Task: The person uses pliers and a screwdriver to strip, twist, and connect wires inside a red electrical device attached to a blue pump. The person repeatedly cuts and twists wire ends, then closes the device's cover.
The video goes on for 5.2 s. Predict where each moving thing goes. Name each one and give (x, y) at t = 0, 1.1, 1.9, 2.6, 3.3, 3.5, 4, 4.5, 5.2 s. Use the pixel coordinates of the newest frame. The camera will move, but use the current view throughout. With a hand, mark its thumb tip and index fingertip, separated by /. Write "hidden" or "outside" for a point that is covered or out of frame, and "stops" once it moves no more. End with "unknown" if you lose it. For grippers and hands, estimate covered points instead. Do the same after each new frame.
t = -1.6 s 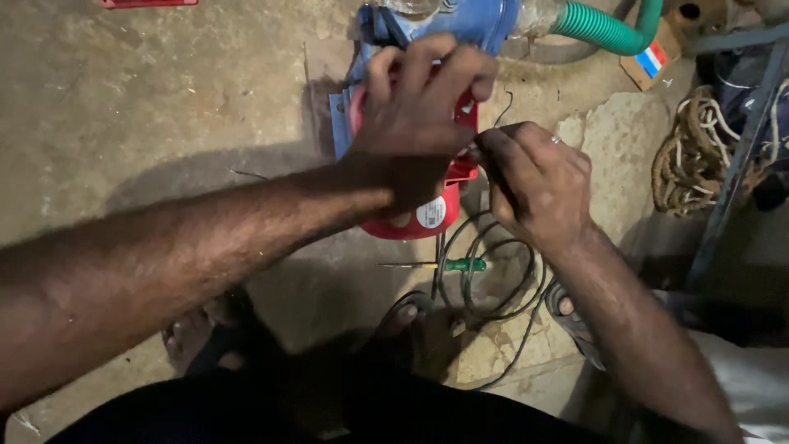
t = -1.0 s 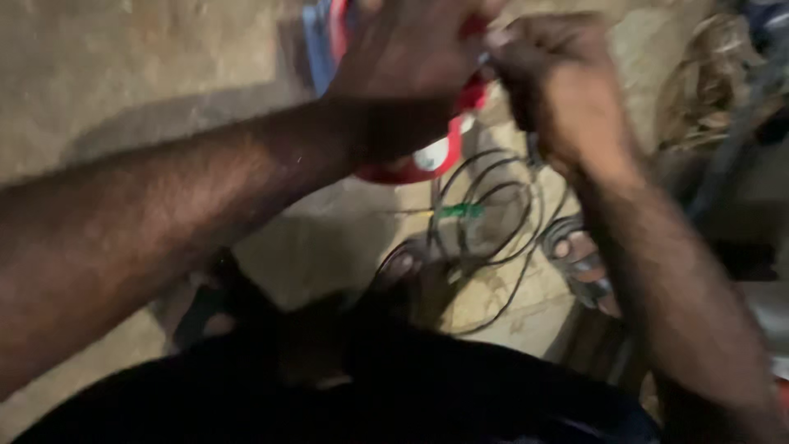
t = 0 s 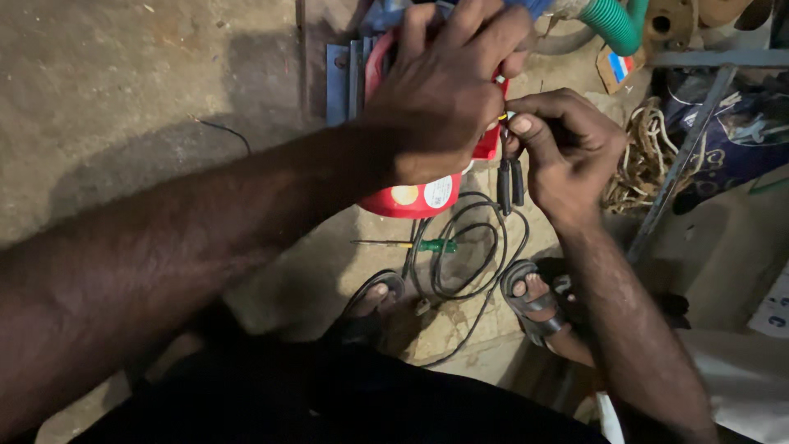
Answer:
red plastic terminal box cover: outside outside outside (367, 50) (517, 119) (501, 111) (501, 112) (511, 113) (492, 107)
left hand: (487, 129)/(468, 123) (485, 148)/(505, 109) outside (362, 160)/outside (529, 189)/(507, 65) (483, 186)/(445, 47) (390, 141)/(405, 30) (362, 77)/(373, 4) (386, 74)/(396, 30)
right hand: (515, 113)/(515, 109) (594, 160)/(595, 118) (480, 215)/(483, 189) (550, 211)/(554, 162) (533, 229)/(535, 187) (556, 219)/(569, 164) (477, 187)/(536, 43) (500, 190)/(543, 36) (492, 180)/(510, 39)

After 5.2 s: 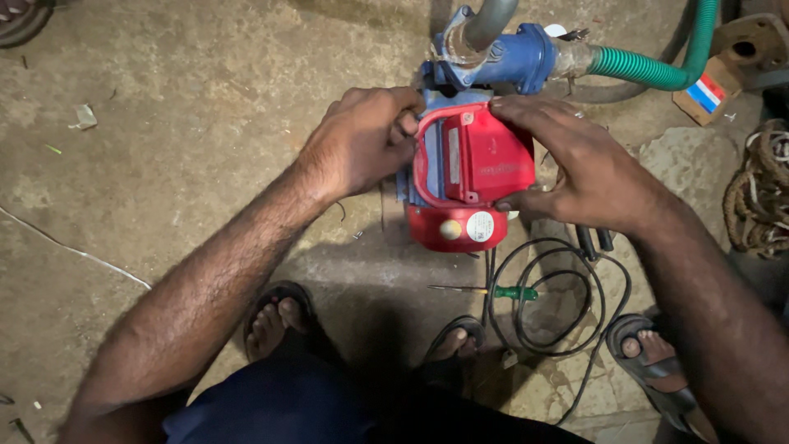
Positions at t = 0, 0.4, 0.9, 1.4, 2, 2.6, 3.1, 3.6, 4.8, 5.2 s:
red plastic terminal box cover: (497, 153) (508, 154) (502, 182) (514, 195) (504, 216) (497, 218) (490, 218) (494, 223) (493, 239) (501, 245)
left hand: (413, 143)/(417, 115) (445, 128)/(449, 107) (479, 162)/(487, 139) (485, 183)/(495, 154) (494, 192)/(502, 159) (493, 199)/(492, 169) (496, 194)/(492, 165) (497, 202)/(494, 175) (504, 211)/(502, 179) (505, 217)/(503, 179)
right hand: (509, 209)/(497, 105) (513, 213)/(508, 107) (502, 237)/(518, 134) (513, 251)/(534, 147) (521, 198)/(527, 174) (506, 194)/(526, 165) (513, 195)/(516, 174) (516, 184)/(518, 171) (520, 215)/(542, 197) (509, 223)/(537, 209)

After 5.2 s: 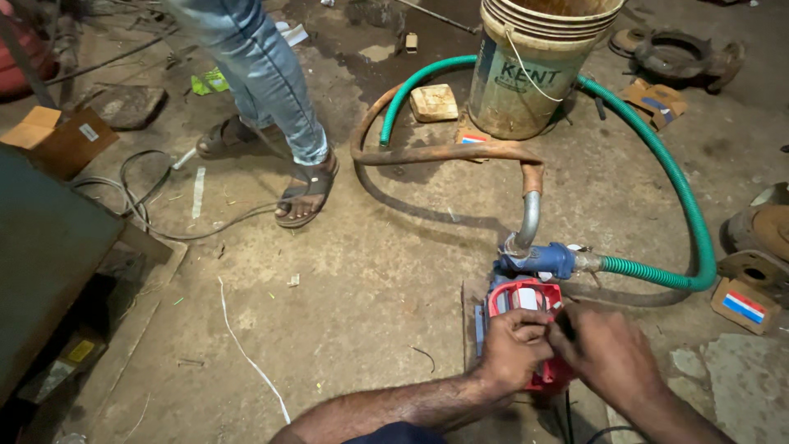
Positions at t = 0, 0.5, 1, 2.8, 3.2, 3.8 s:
red plastic terminal box cover: (552, 361) (560, 362) (594, 307) (599, 167) (599, 173) (581, 195)
left hand: (554, 346)/(550, 321) (553, 357)/(553, 339) (579, 303)/(580, 282) (607, 173)/(598, 156) (610, 178)/(597, 162) (594, 186)/(595, 180)
right hand: (550, 331)/(569, 328) (565, 337)/(568, 334) (658, 332)/(667, 327) unknown

